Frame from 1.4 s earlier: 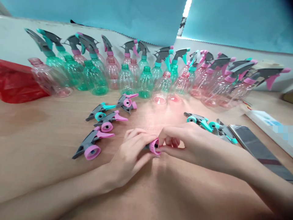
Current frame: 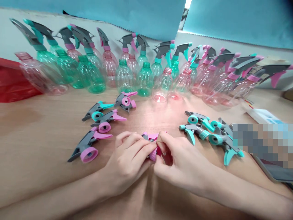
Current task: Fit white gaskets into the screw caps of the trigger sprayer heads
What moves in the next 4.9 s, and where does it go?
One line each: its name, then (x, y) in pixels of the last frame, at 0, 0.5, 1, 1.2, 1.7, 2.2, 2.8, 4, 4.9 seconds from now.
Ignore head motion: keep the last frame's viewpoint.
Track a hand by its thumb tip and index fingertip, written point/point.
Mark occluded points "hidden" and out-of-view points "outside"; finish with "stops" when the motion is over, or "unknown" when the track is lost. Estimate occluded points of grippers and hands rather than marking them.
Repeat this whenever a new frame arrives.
pink and grey sprayer head: (151, 147) (154, 148) (152, 150) (150, 150) (150, 153) (149, 152) (149, 152) (149, 153) (178, 118)
white ring gasket: hidden hidden (161, 152) (164, 152) (156, 152) (155, 151) (155, 151) (155, 153) hidden
left hand: (153, 153)/(156, 150) (155, 155)/(158, 151) (154, 154)/(158, 147) (155, 153)/(157, 145) (157, 158)/(158, 146) (158, 158)/(158, 146) (157, 156)/(158, 145) (159, 159)/(158, 151) (188, 126)/(190, 115)
right hand: (161, 160)/(166, 157) (164, 159)/(164, 154) (165, 149)/(170, 150) (165, 150)/(176, 147) (157, 148)/(185, 146) (161, 152)/(167, 146) (164, 152)/(158, 153) (163, 157)/(156, 158) (240, 122)/(221, 111)

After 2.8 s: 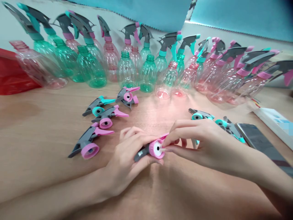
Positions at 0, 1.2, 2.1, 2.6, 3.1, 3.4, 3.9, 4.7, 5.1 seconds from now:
pink and grey sprayer head: (151, 149) (151, 150) (182, 115) (222, 140) (238, 153) (232, 168) stops
pink and grey sprayer head: (87, 141) (87, 141) (87, 141) (87, 141) (87, 141) (87, 141) (87, 145) (112, 161) (152, 142)
white ring gasket: (91, 151) (91, 151) (91, 151) (91, 151) (91, 151) (91, 151) (90, 154) (116, 162) (155, 142)
left hand: (160, 155)/(161, 143) (162, 157)/(161, 149) (194, 123)/(196, 113) (222, 155)/(234, 152) (239, 161)/(237, 158) (212, 156)/(225, 155) (80, 155)/(95, 143) (111, 172)/(115, 156) (161, 151)/(163, 137)
right hand: (168, 150)/(162, 151) (167, 156)/(159, 156) (259, 121)/(234, 109) outside outside/(283, 93) (277, 112)/(258, 107) (169, 148)/(165, 140) (139, 146)/(141, 144) (176, 143)/(182, 141)

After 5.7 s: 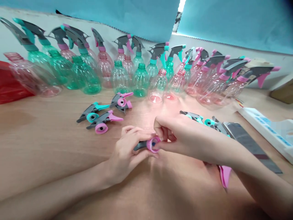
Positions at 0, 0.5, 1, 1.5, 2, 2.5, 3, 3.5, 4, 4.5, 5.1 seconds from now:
pink and grey sprayer head: (148, 145) (145, 137) (142, 136) (141, 136) (142, 138) (144, 139) (143, 136) (141, 137) (142, 137) (141, 137) (142, 139)
white ring gasket: (155, 144) (150, 136) (147, 135) (146, 134) (150, 136) (153, 138) (159, 131) (150, 134) (148, 136) (147, 135) (149, 138)
left hand: (159, 152)/(155, 142) (153, 142)/(151, 132) (144, 137)/(148, 135) (143, 136)/(146, 135) (146, 138)/(148, 139) (146, 140)/(149, 138) (152, 141)/(148, 132) (153, 144)/(148, 132) (153, 145)/(148, 131) (154, 146)/(148, 131) (156, 147)/(151, 134)
right hand: (160, 143)/(168, 140) (153, 138)/(164, 132) (156, 140)/(161, 137) (154, 143)/(157, 139) (154, 140)/(155, 138) (159, 143)/(156, 138) (163, 131)/(163, 131) (154, 134)/(154, 132) (155, 130)/(162, 131) (156, 134)/(151, 136) (158, 135)/(155, 143)

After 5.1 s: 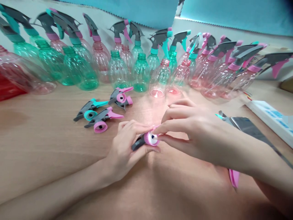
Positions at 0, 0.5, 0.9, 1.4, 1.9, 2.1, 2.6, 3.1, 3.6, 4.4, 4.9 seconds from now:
pink and grey sprayer head: (146, 139) (147, 140) (145, 139) (144, 138) (146, 142) (148, 141) (161, 139) (213, 114) (224, 131) (184, 160) (185, 143)
pink and grey sprayer head: (102, 119) (102, 119) (102, 119) (102, 119) (102, 119) (102, 119) (102, 119) (102, 119) (102, 119) (109, 129) (158, 136)
white ring gasket: (152, 138) (154, 140) (152, 138) (150, 138) (152, 141) (154, 140) (163, 139) (207, 114) hidden hidden hidden
white ring gasket: (100, 127) (100, 127) (100, 127) (100, 127) (100, 127) (100, 127) (100, 127) (100, 127) (100, 127) (113, 132) (162, 136)
left hand: (161, 148)/(155, 133) (160, 149)/(155, 137) (159, 146)/(153, 134) (159, 144)/(153, 134) (159, 150)/(154, 135) (160, 149)/(157, 134) (165, 146)/(170, 132) (212, 122)/(215, 107) (193, 124)/(191, 114) (107, 133)/(115, 129) (166, 142)/(165, 131)
right hand: (164, 135)/(160, 143) (164, 142)/(162, 145) (159, 142)/(159, 141) (161, 139)/(159, 146) (159, 142)/(161, 151) (164, 138)/(162, 147) (186, 140)/(180, 139) (236, 120)/(221, 105) (239, 116)/(221, 100) (200, 167)/(180, 148) (197, 148)/(209, 160)

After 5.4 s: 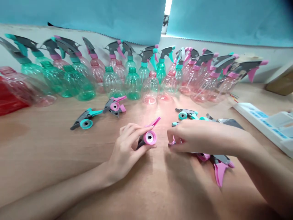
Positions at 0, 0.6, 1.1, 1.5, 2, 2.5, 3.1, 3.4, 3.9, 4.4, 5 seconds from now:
pink and grey sprayer head: (176, 143) hidden hidden hidden (183, 145) stops
white ring gasket: (150, 137) (152, 140) (149, 139) hidden hidden hidden (150, 136) (149, 135) (156, 121) (147, 135) (148, 135)
left hand: (151, 142)/(154, 130) (154, 146)/(155, 141) (149, 141)/(153, 138) (148, 142)/(149, 143) (147, 143)/(147, 149) (148, 143)/(149, 148) (153, 145)/(153, 134) stops
right hand: (174, 146)/(180, 149) (158, 143)/(160, 139) (156, 141)/(154, 135) (156, 144)/(154, 139) (163, 145)/(155, 149) (160, 151)/(148, 152) (157, 137)/(157, 134) (153, 141)/(151, 134) (157, 121)/(159, 130) (146, 135)/(153, 138) (158, 135)/(154, 139)

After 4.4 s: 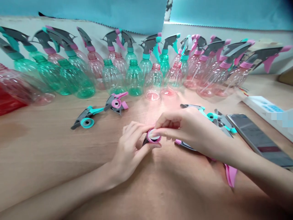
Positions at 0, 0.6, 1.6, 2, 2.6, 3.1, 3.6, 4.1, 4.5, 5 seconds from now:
pink and grey sprayer head: (151, 137) (152, 137) (150, 139) (149, 138) (150, 138) (149, 137) (157, 127) (196, 119) stops
white ring gasket: (154, 135) (155, 135) (153, 140) (152, 139) (154, 139) (152, 138) (160, 127) (191, 117) stops
pink and grey sprayer head: (115, 101) (115, 101) (115, 101) (115, 101) (115, 101) (115, 101) (115, 101) (115, 101) (115, 101) (114, 108)
left hand: (158, 141)/(157, 131) (158, 141)/(157, 131) (158, 143)/(156, 135) (156, 142)/(155, 135) (157, 142)/(157, 136) (155, 142)/(159, 130) (168, 134)/(171, 119) (195, 128)/(198, 117) (117, 105)/(120, 98) (117, 111)/(118, 106)
right hand: (152, 135)/(159, 137) (165, 134)/(160, 138) (158, 139)/(158, 138) (156, 143)/(160, 142) (171, 140)/(165, 142) (169, 140)/(171, 147) (198, 106)/(192, 110) (228, 94)/(218, 94) (199, 113)/(194, 107) (169, 126)/(165, 121)

